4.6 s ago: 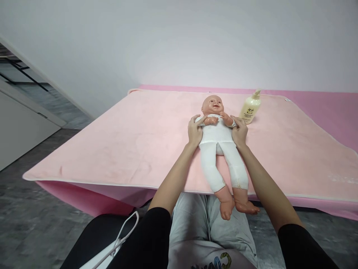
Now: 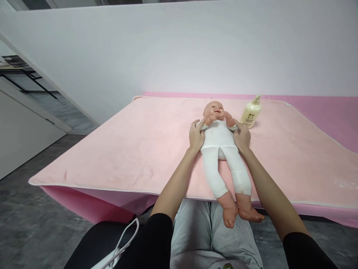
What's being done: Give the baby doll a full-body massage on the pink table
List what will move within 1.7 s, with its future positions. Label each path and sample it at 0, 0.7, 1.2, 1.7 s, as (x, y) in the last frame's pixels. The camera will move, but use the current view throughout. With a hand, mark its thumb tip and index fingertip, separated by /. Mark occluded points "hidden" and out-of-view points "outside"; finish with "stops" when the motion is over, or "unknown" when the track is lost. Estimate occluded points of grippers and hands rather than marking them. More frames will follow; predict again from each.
right hand: (237, 132)/(233, 119) (237, 132)/(233, 120) (246, 129)/(250, 126) (239, 127)/(242, 119)

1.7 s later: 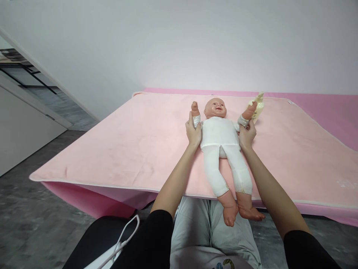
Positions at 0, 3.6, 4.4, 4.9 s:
left hand: (200, 123)/(191, 111) (204, 128)/(209, 124) (197, 127)/(199, 129) (193, 119)/(195, 119)

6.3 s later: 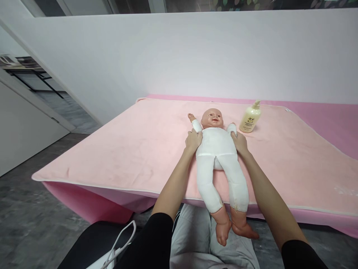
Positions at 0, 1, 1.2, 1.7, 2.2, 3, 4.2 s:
left hand: (199, 132)/(196, 132) (199, 129)/(200, 127) (197, 129)/(200, 127) (198, 128)/(201, 125) (199, 127)/(198, 125) (199, 131)/(199, 131) (197, 133)/(197, 129)

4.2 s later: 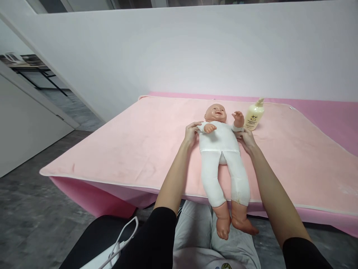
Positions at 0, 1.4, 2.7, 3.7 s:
left hand: (199, 131)/(199, 126) (203, 128)/(202, 132) (202, 129)/(201, 126) (204, 122)/(202, 124)

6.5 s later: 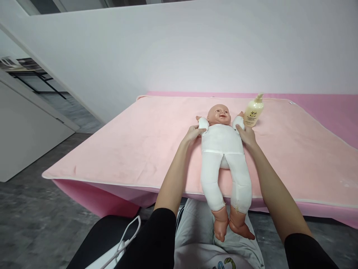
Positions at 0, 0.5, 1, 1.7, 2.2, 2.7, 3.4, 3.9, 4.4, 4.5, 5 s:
baby doll with white cloth body: (223, 149) (222, 142) (223, 142) (222, 141) (221, 142) (222, 142) (222, 142) (221, 143) (224, 146) stops
left hand: (207, 130)/(206, 128) (203, 125)/(199, 121) (206, 130)/(202, 127) (197, 123)/(196, 121) (190, 123)/(187, 122) (179, 124)/(163, 119) (224, 208)/(229, 194) (229, 212)/(233, 209) (200, 180)/(202, 172) (204, 165)/(210, 157) (213, 152)/(219, 149)

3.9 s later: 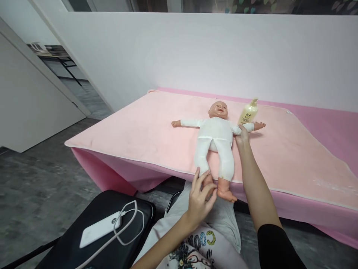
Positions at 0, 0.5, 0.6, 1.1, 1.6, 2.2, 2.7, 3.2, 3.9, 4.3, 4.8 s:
left hand: (212, 191)/(216, 189) (192, 161)/(194, 153) (197, 150)/(202, 143) (206, 142)/(211, 140) (205, 141)/(199, 132) (204, 139)/(201, 138) (204, 140)/(201, 140) (204, 140)/(201, 140) (204, 140)/(201, 140) (204, 140)/(201, 140) (202, 138)/(196, 132)

